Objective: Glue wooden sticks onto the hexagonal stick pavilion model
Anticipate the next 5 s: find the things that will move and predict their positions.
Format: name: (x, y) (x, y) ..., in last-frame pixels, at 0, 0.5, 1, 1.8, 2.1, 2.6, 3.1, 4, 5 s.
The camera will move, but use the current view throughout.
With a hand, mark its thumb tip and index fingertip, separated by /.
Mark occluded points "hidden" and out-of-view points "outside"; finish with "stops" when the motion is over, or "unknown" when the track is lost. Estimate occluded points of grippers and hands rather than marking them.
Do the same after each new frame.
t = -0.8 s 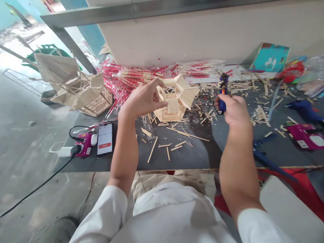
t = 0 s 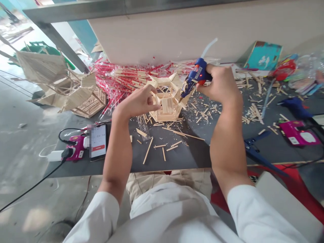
blue hot glue gun with orange trigger: (196, 76) (190, 78) (189, 79) (186, 81) (186, 80) (190, 76) (191, 74) (190, 75) (204, 67)
right hand: (196, 87)/(197, 80) (189, 88)/(190, 80) (190, 87)/(191, 81) (189, 88)/(186, 83) (190, 87)/(186, 81) (189, 85)/(186, 73) (189, 83)/(187, 70) (188, 86)/(187, 73) (197, 75)/(198, 60)

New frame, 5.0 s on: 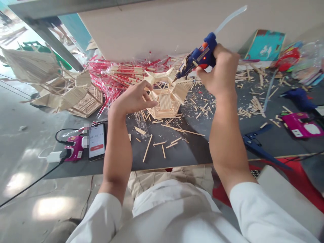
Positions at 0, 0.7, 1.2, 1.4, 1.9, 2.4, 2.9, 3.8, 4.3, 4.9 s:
blue hot glue gun with orange trigger: (201, 57) (213, 90) (217, 94) stops
short wooden stick: hidden hidden (170, 96) (169, 102) (197, 88) (167, 111) (171, 103) (171, 101) stops
short wooden stick: hidden hidden hidden hidden (153, 94) (151, 84) (152, 86) (155, 89) (157, 85) hidden
left hand: (156, 105)/(153, 92) (154, 103)/(158, 85) (166, 113)/(170, 94) (169, 117)/(175, 100) (159, 102)/(163, 80) (153, 92)/(160, 81) (157, 87)/(163, 84) (160, 91)/(163, 85) (158, 87)/(162, 91) (163, 92)/(165, 91)
right hand: (194, 67)/(195, 50) (211, 90)/(219, 88) (174, 104)/(171, 97) (172, 107)/(166, 103) (192, 91)/(190, 84) (165, 116)/(170, 115) (171, 109)/(172, 110) (172, 106)/(173, 112) (172, 103)/(173, 112) (170, 102)/(173, 112)

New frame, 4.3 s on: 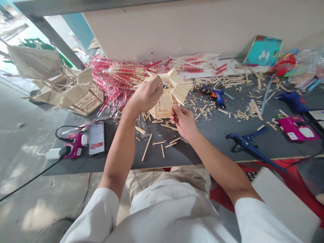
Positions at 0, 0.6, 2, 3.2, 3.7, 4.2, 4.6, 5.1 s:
blue hot glue gun with orange trigger: (216, 96) (216, 96) (216, 96) (216, 96) (216, 96) (216, 96) (216, 94) (225, 85)
short wooden stick: (159, 85) hidden hidden hidden (150, 81) (149, 90) (116, 85) (121, 85)
left hand: (160, 87)/(164, 91) (164, 92)/(166, 91) (171, 93)/(166, 93) (167, 90)/(165, 95) (156, 76)/(157, 87) (152, 93)/(157, 98) (131, 92)/(130, 90) (129, 90)/(131, 91)
right hand: (173, 103)/(173, 112) (171, 102)/(173, 112) (174, 102)/(174, 111) (174, 103)/(174, 112) (183, 107)/(185, 109) (189, 105)/(189, 105) (216, 98)/(223, 95) (223, 95)/(227, 92)

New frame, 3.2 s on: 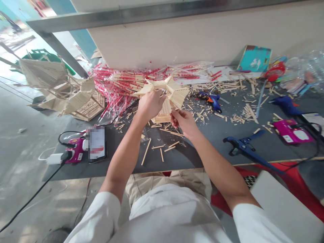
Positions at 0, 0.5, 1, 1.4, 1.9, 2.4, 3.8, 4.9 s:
blue hot glue gun with orange trigger: (213, 101) (213, 101) (213, 101) (212, 99) (219, 91) (216, 76) (191, 78) (182, 82)
short wooden stick: hidden (148, 89) (147, 97) (117, 93) (122, 93) (125, 94) (139, 97) (142, 101)
left hand: (165, 96)/(163, 101) (154, 85)/(154, 94) (150, 100)/(155, 104) (131, 99)/(130, 97) (128, 97)/(131, 97) (134, 97)/(125, 104) (145, 99)/(147, 103) (149, 108)/(143, 109)
right hand: (171, 108)/(172, 117) (181, 112)/(182, 113) (186, 110)/(186, 110) (212, 103)/(219, 100) (219, 100)/(222, 97) (208, 84)/(213, 82) (190, 89)/(195, 80) (183, 87)/(182, 81)

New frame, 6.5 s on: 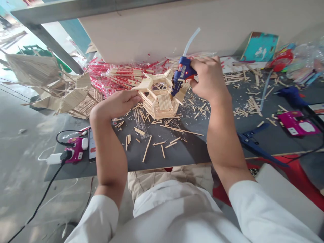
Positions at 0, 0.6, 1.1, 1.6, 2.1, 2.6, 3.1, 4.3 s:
blue hot glue gun with orange trigger: (182, 74) (187, 66) (190, 64) (186, 68) (185, 69) (186, 68) (213, 64) (215, 101)
right hand: (185, 78)/(177, 69) (185, 76)/(187, 56) (191, 72)/(188, 54) (187, 74)/(184, 57) (187, 73)/(181, 65) (185, 73)/(188, 66) (207, 76)/(218, 66) (172, 118)/(173, 109)

